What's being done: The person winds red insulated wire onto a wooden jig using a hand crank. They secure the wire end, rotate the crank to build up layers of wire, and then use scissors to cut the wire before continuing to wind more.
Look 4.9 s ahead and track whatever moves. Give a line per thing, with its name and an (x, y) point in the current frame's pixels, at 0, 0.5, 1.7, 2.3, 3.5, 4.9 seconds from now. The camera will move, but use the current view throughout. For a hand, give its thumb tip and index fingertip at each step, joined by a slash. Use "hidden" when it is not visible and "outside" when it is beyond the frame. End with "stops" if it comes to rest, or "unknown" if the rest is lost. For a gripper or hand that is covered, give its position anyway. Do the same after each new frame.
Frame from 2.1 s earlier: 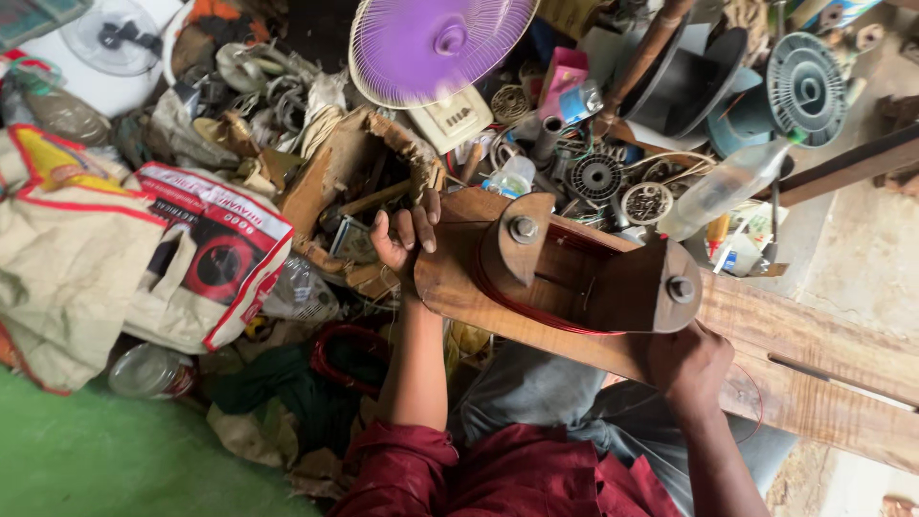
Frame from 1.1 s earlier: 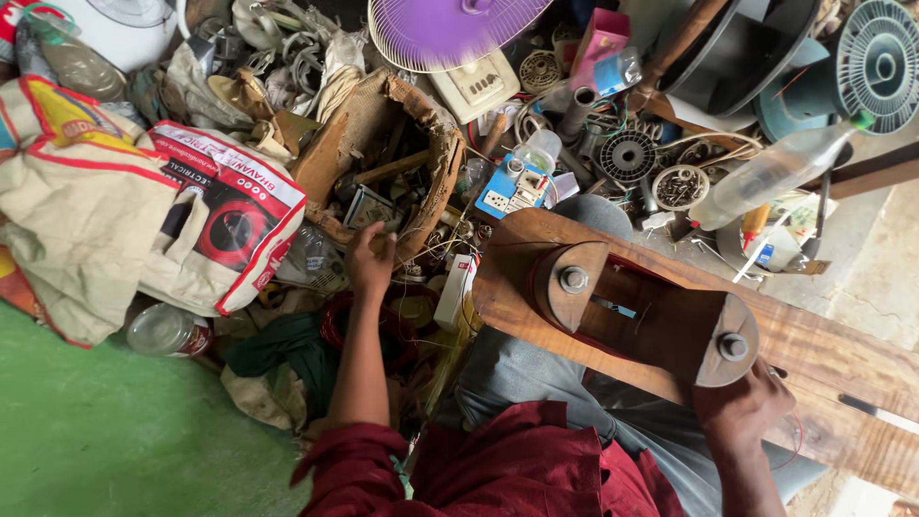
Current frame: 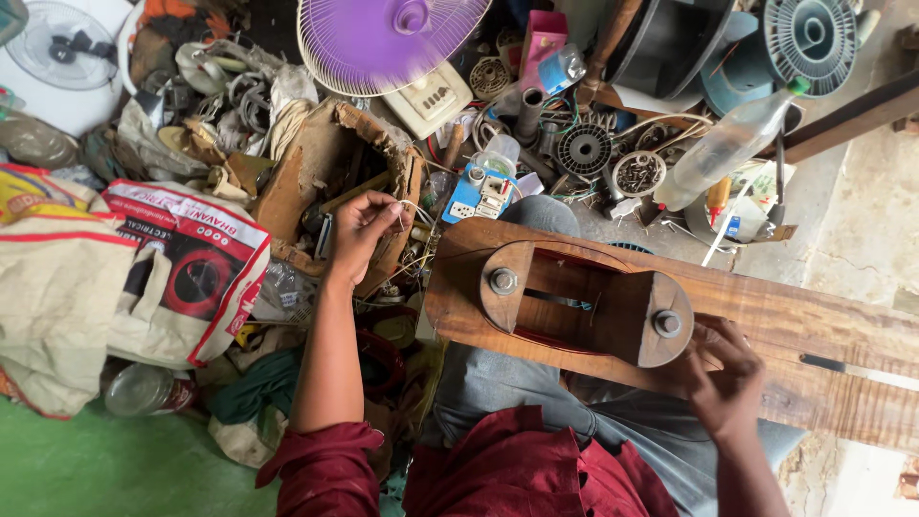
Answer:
piece of white string: (414, 215) (498, 221) (522, 181) (563, 208) (562, 247) (575, 252)
left hand: (397, 207)/(399, 206) (488, 216)/(494, 204) (521, 187)/(518, 169) (533, 258)/(544, 237) (555, 259)/(556, 248) (547, 265)/(564, 252)
right hand: (689, 348)/(682, 325) (717, 260)/(718, 227) (589, 218)/(580, 218) (578, 216)/(573, 212) (569, 242)/(566, 239) (576, 255)/(568, 234)

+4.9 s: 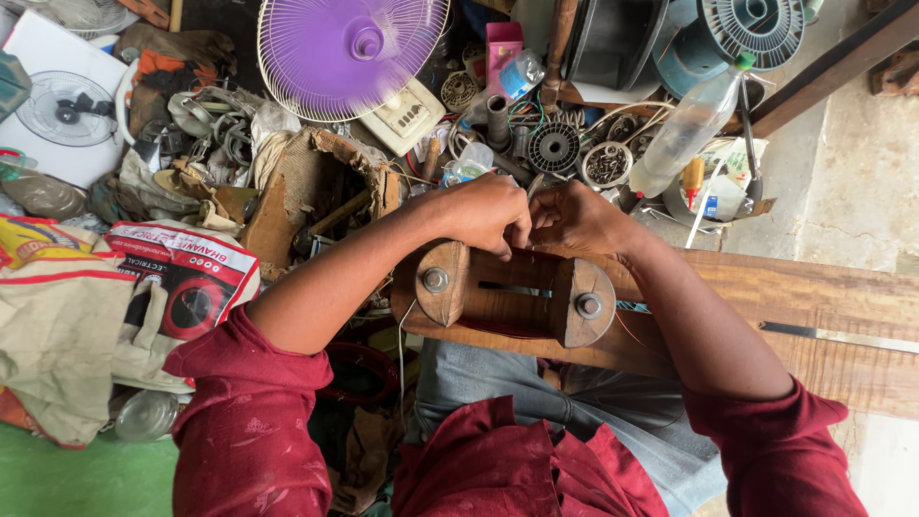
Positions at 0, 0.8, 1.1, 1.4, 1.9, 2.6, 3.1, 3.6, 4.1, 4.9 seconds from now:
piece of white string: (530, 244) (536, 243) (535, 225) (553, 240) (541, 241) (560, 242) (559, 232) (571, 243) (577, 240) (556, 246)
left hand: (504, 259)/(519, 245) (506, 260)/(503, 270) (509, 240)/(507, 237) (535, 256)/(517, 250) (516, 255)/(526, 245) (543, 253)/(530, 247) (534, 247)/(532, 252) (535, 262)/(531, 260) (554, 267)/(539, 261) (524, 262)/(515, 267)
right hand: (532, 247)/(524, 228) (533, 238)/(534, 235) (540, 240)/(537, 233) (548, 244)/(530, 232) (549, 250)/(541, 237) (561, 247)/(552, 232) (565, 247)/(557, 231) (564, 254)/(553, 232) (567, 240)/(547, 221) (557, 248)/(547, 234)

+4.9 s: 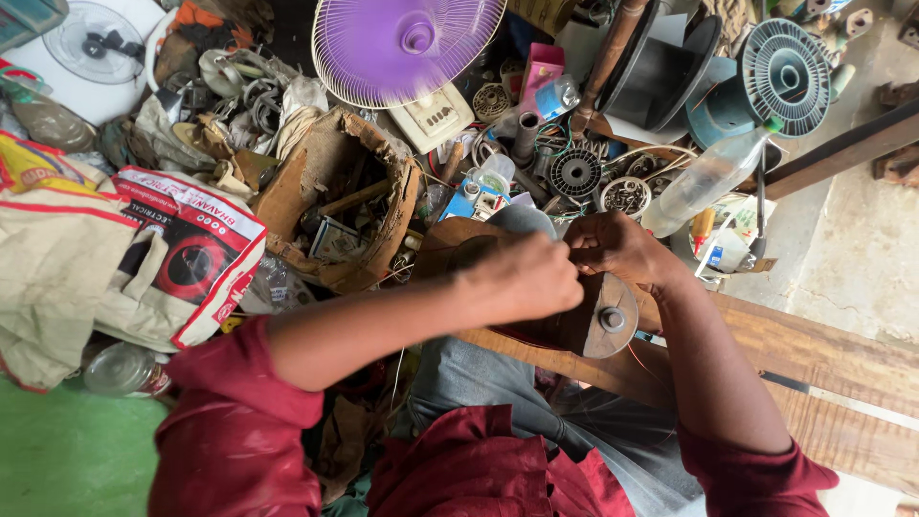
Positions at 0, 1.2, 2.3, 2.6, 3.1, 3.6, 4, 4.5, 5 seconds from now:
piece of white string: (577, 266) (555, 254) (530, 244) (532, 245) (529, 246) (524, 247) (556, 250) (565, 267) (555, 271)
left hand: (546, 276)/(536, 279) (554, 254)/(546, 246) (527, 232)/(517, 227) (530, 234)/(520, 228) (525, 236)/(516, 228) (519, 241)/(512, 234) (510, 213)/(513, 204) (444, 317)/(428, 293) (436, 289)/(423, 283)
right hand: (575, 268)/(568, 253) (562, 256)/(541, 231) (565, 266)/(555, 262) (545, 250)/(529, 230) (538, 253)/(511, 228) (525, 251)/(509, 233) (525, 245)/(521, 239) (557, 246)/(559, 234) (592, 295)/(593, 286)

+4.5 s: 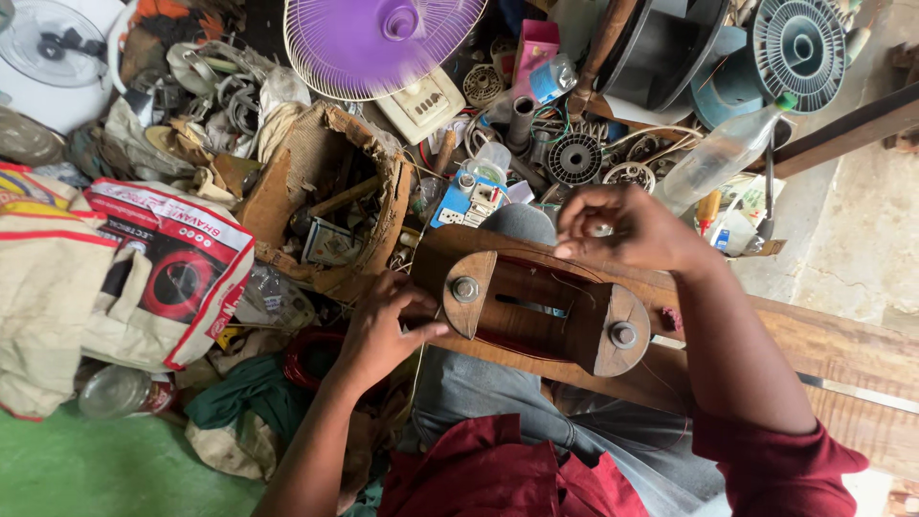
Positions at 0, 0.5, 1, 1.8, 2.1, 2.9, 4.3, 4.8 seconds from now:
piece of white string: (572, 276) (560, 277) (519, 254) (566, 240) (555, 233) (535, 244) (541, 268) (539, 299)
left hand: (445, 329)/(427, 304) (435, 301)/(422, 295) (483, 190)/(487, 178) (555, 240)/(567, 181) (548, 226)/(552, 181) (533, 235)/(533, 227) (532, 327)/(515, 336) (530, 393)/(510, 382)
right hand: (562, 255)/(564, 240) (601, 302)/(601, 291) (573, 262)/(574, 255) (561, 219)/(564, 215) (565, 220)/(561, 225) (552, 250)/(550, 225) (576, 220)/(571, 205) (550, 248)/(551, 240)

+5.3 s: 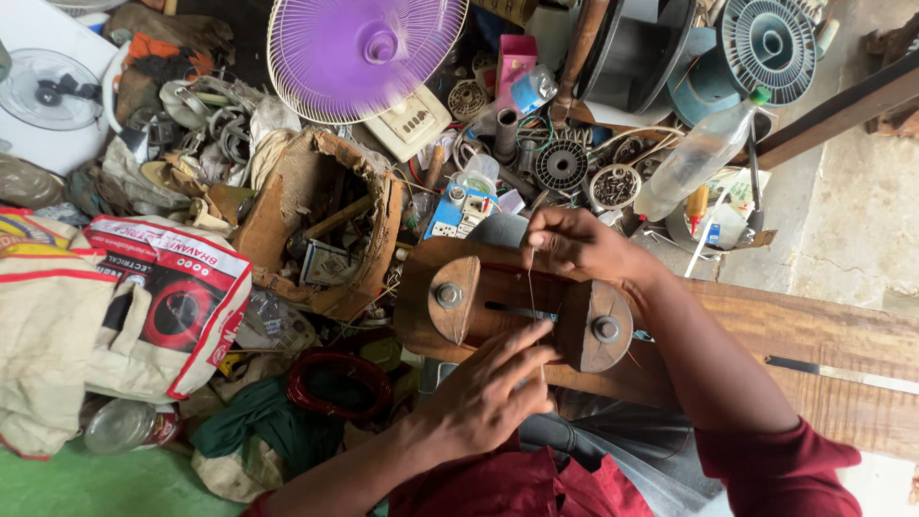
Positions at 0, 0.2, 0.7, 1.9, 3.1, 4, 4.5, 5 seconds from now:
piece of white string: (531, 294) (533, 300) (520, 311) (517, 290) (530, 278) (526, 289) stops
left hand: (545, 405)/(527, 393) (556, 372)/(548, 380) (541, 396)/(535, 393) (536, 257)/(534, 263) (545, 259)/(545, 263) (543, 258)/(544, 261) (544, 266)/(536, 266) (511, 265)/(512, 262)
right hand: (531, 237)/(531, 254) (524, 239)/(530, 252) (516, 244)/(525, 256) (522, 380)/(518, 338) (496, 320)/(516, 311) (515, 314)/(507, 322) (505, 324)/(503, 338) (500, 325)/(503, 337)

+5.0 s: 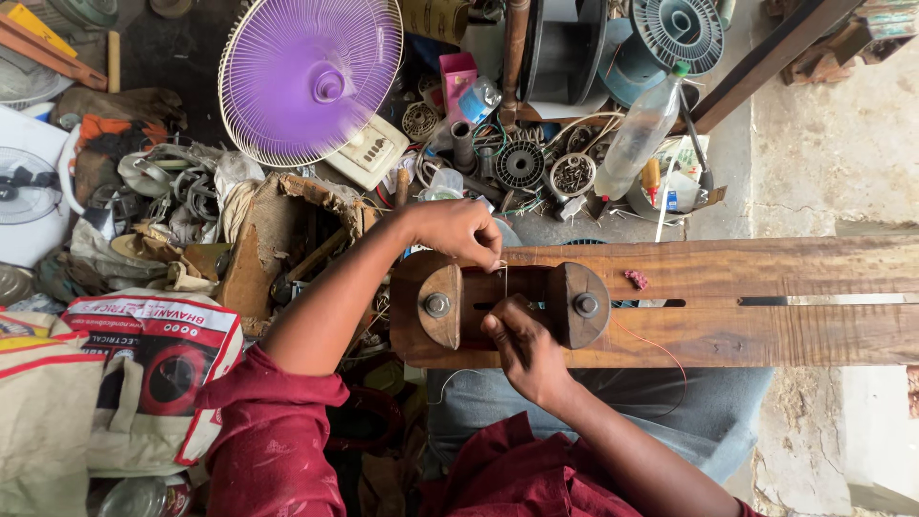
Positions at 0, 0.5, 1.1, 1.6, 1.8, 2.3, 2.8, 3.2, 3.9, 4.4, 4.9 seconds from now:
left hand: (490, 263)/(490, 260) (504, 261)/(507, 250) (493, 283)/(511, 278) (504, 279)/(502, 275) (503, 274)/(501, 272) (497, 269)/(501, 262) (500, 280)/(503, 278) (498, 273)/(505, 279) (498, 267)/(498, 260) (519, 250)/(516, 243) (520, 253)/(505, 244)

